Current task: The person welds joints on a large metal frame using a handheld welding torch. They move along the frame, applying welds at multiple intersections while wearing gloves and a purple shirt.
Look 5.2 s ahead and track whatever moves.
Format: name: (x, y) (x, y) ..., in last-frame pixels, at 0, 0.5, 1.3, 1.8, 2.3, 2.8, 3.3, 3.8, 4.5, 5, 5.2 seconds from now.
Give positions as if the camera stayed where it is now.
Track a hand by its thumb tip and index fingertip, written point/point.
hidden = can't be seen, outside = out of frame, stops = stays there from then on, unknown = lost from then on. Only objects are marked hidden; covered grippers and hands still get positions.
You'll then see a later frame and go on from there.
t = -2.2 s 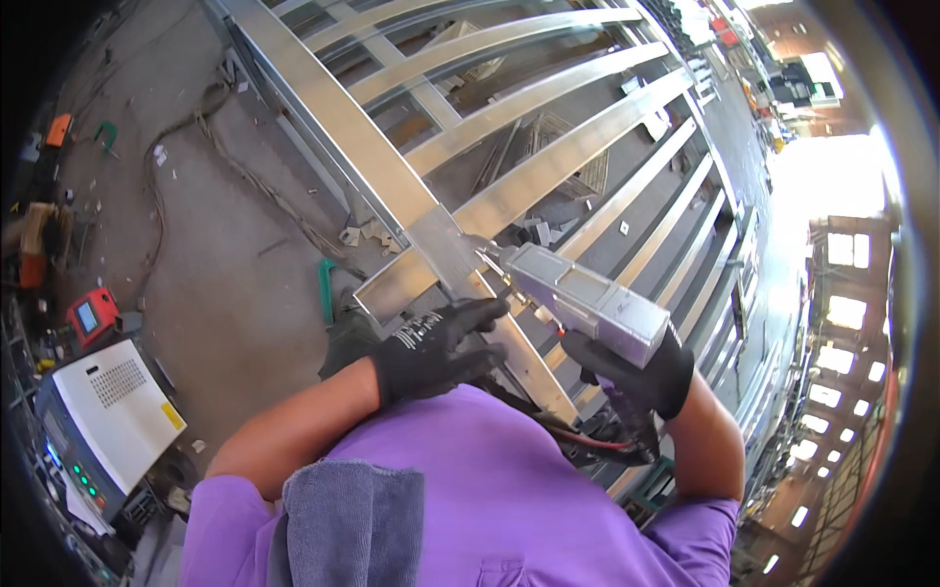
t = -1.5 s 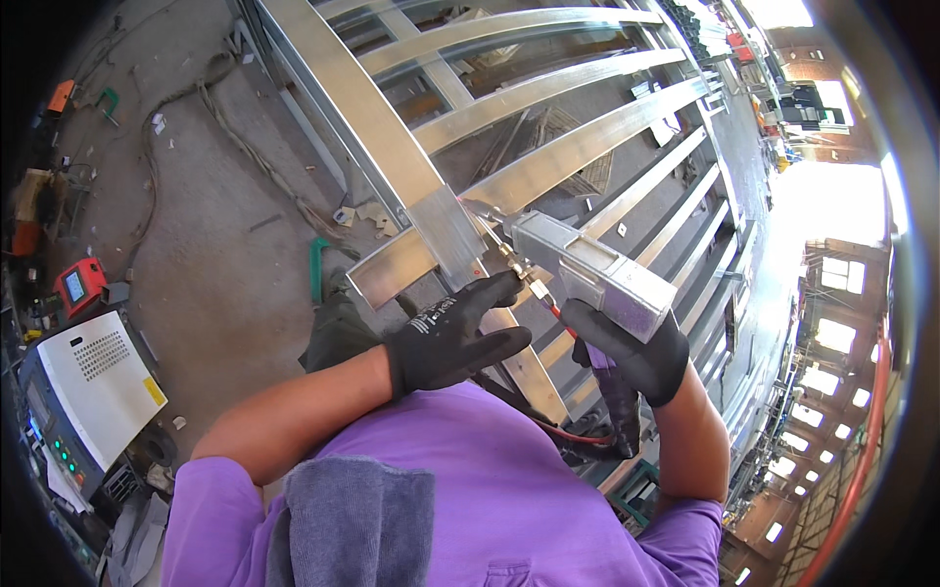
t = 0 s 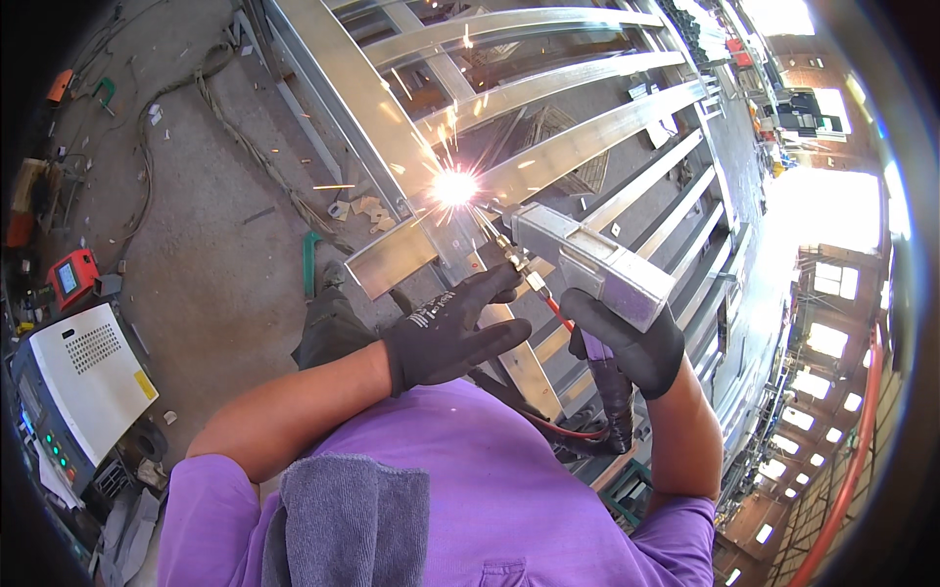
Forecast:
silver handheld laser welding torch: (590, 267) (592, 272) (594, 279) (596, 284) (598, 289) (601, 294) (603, 296) (604, 301) (605, 308) (609, 314) (559, 316)
left hand: (523, 331)/(508, 273) (526, 334)/(509, 274) (530, 339)/(517, 281) (529, 342)/(517, 287) (531, 348)/(518, 289) (534, 353)/(521, 292) (534, 355)/(521, 296) (534, 359)/(525, 301) (542, 363)/(539, 306) (561, 438)/(577, 399) (546, 446)/(586, 429)
right hand: (570, 303)/(568, 291) (572, 309)/(569, 289) (575, 316)/(573, 311) (578, 319)/(573, 300) (581, 324)/(575, 308) (582, 330)/(578, 311) (583, 335)/(579, 314) (583, 337)/(581, 318) (585, 343)/(582, 324) (586, 377)/(581, 350) (544, 385)/(531, 349)

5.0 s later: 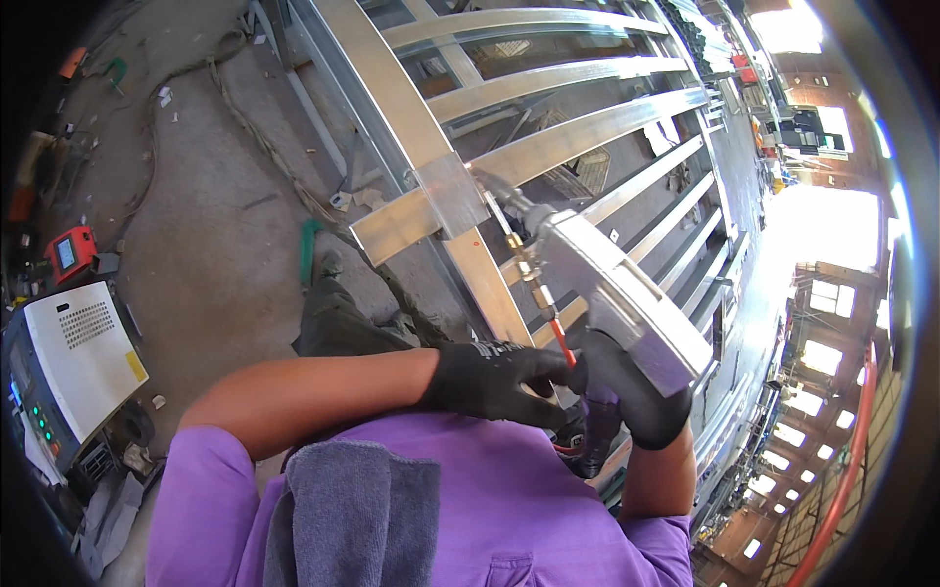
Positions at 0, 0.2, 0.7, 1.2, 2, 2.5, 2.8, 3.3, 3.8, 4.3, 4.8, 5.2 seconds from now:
silver handheld laser welding torch: (609, 293) (559, 295) (555, 293) (548, 290) (549, 290) (550, 294) (551, 297) (554, 303) (555, 310) (556, 315) (567, 325) (555, 316)
left hand: (559, 421)/(575, 385) (543, 430)/(584, 415) (550, 422)/(562, 430) (551, 415)/(559, 426) (545, 417)/(558, 430) (546, 421)/(553, 433) (548, 423)/(555, 434) (547, 427)/(561, 434) (548, 432)/(561, 438) (538, 441)/(550, 446) (540, 441)/(562, 443) (542, 442)/(560, 440)
right hand: (586, 354)/(582, 326) (544, 362)/(530, 323) (528, 340)/(525, 306) (519, 340)/(515, 304) (517, 339)/(509, 309) (523, 346)/(511, 318) (524, 344)/(520, 314) (523, 345)/(526, 316) (526, 360)/(521, 337) (528, 365)/(523, 344) (533, 379)/(526, 352) (532, 376)/(519, 340)

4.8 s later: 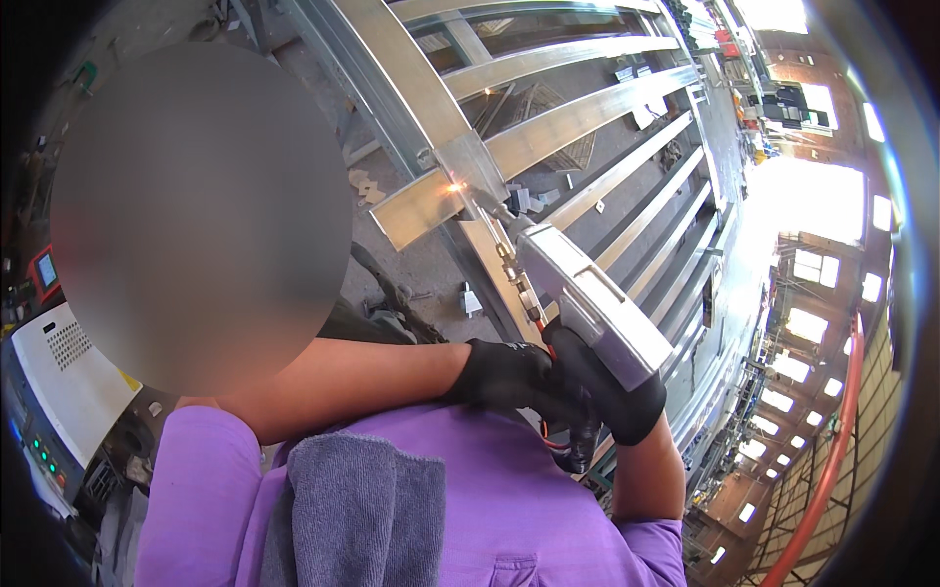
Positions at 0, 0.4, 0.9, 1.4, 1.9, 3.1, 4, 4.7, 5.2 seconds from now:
silver handheld laser welding torch: (586, 301) (576, 293) (573, 286) (574, 286) (575, 289) (576, 299) (580, 306) (587, 331) (632, 304)
left hand: (564, 414)/(583, 415) (568, 416)/(582, 412) (569, 409)/(581, 405) (567, 402)/(588, 408) (575, 406)/(586, 407) (564, 414)/(585, 421) (573, 417)/(578, 423) (564, 433)/(575, 430) (582, 436)/(585, 430)
right hand: (561, 355)/(554, 330) (560, 353)/(546, 318) (554, 343)/(539, 308) (555, 346)/(539, 313) (554, 343)/(543, 315) (553, 342)/(554, 310) (556, 361)/(549, 326) (559, 378)/(561, 354) (605, 359)/(609, 326)

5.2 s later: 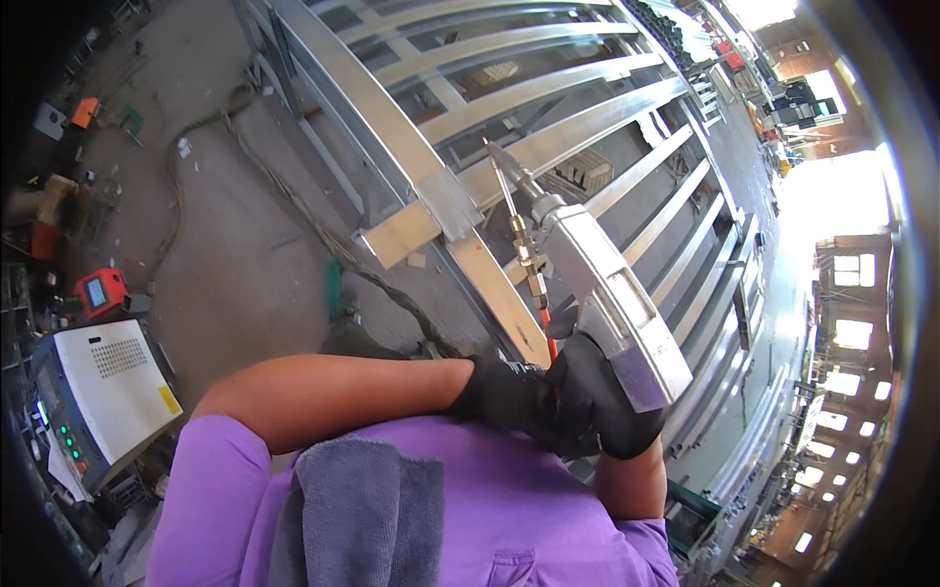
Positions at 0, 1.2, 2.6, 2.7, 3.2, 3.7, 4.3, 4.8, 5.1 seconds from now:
silver handheld laser welding torch: (602, 301) (537, 151) (521, 155) (520, 155) (524, 157) (527, 159) (529, 168) (532, 172) (543, 180)
left hand: (570, 446)/(579, 442) (621, 264)/(617, 305) (611, 283)/(609, 301) (611, 282)/(609, 301) (616, 275)/(616, 302) (619, 273)/(621, 300) (620, 278)/(620, 308) (622, 284)/(620, 310) (632, 300)/(626, 325)
right hand: (569, 352)/(570, 320) (550, 156)/(531, 162) (538, 154)/(518, 151) (539, 155)/(517, 152) (541, 160)/(518, 157) (541, 163)/(521, 164) (546, 174)/(525, 177) (553, 185)/(527, 169) (562, 191)/(538, 179)

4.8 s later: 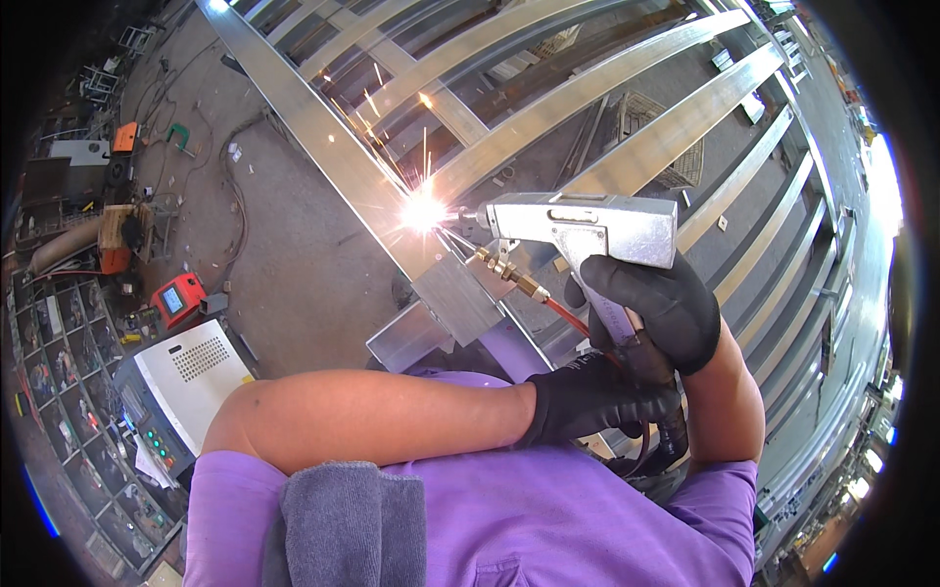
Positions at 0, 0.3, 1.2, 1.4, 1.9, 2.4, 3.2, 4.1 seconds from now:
silver handheld laser welding torch: (580, 235) (595, 248) (561, 223) (560, 223) (564, 227) (567, 232) (576, 239) (598, 247)
left hand: (671, 402)/(666, 415) (676, 424)/(669, 434) (663, 402)/(665, 408) (663, 402)/(667, 407) (669, 406)/(673, 408) (669, 411)/(674, 425) (675, 417)/(675, 427) (678, 430)/(675, 441)
right hand: (600, 276)/(573, 232) (611, 289)/(587, 252) (566, 264)/(552, 225) (566, 263)/(552, 225) (570, 268)/(558, 233) (580, 276)/(565, 243) (586, 286)/(565, 232) (603, 289)/(590, 253)

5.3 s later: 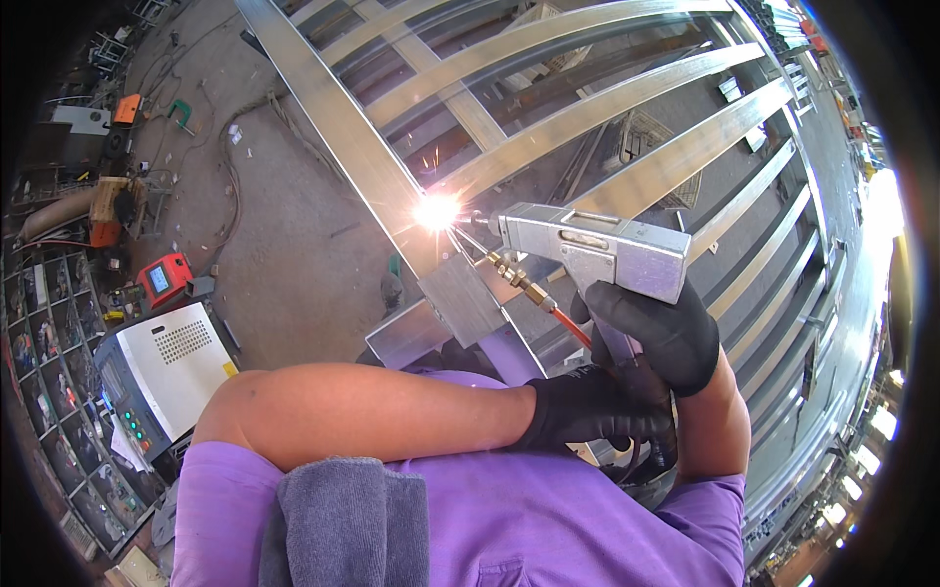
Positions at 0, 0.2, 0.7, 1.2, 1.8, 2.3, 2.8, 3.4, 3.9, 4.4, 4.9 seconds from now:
silver handheld laser welding torch: (589, 254) (591, 254) (620, 251) (510, 113) (497, 107) stops
left hand: (664, 428)/(662, 434) (666, 431)/(661, 438) (664, 441)/(658, 439) (617, 310)/(619, 329) (615, 281)/(613, 306) (611, 284)/(609, 312) (609, 288)/(610, 306) (610, 291)/(611, 309) stops
right hand: (598, 298)/(579, 240) (599, 300)/(580, 243) (626, 291)/(609, 246) (518, 130)/(499, 140) (508, 117)/(492, 126) (502, 122)/(489, 127) (502, 124)/(491, 128) (500, 122)/(487, 125) (503, 127)/(488, 132) (497, 123)/(487, 128) (502, 123)/(479, 122)

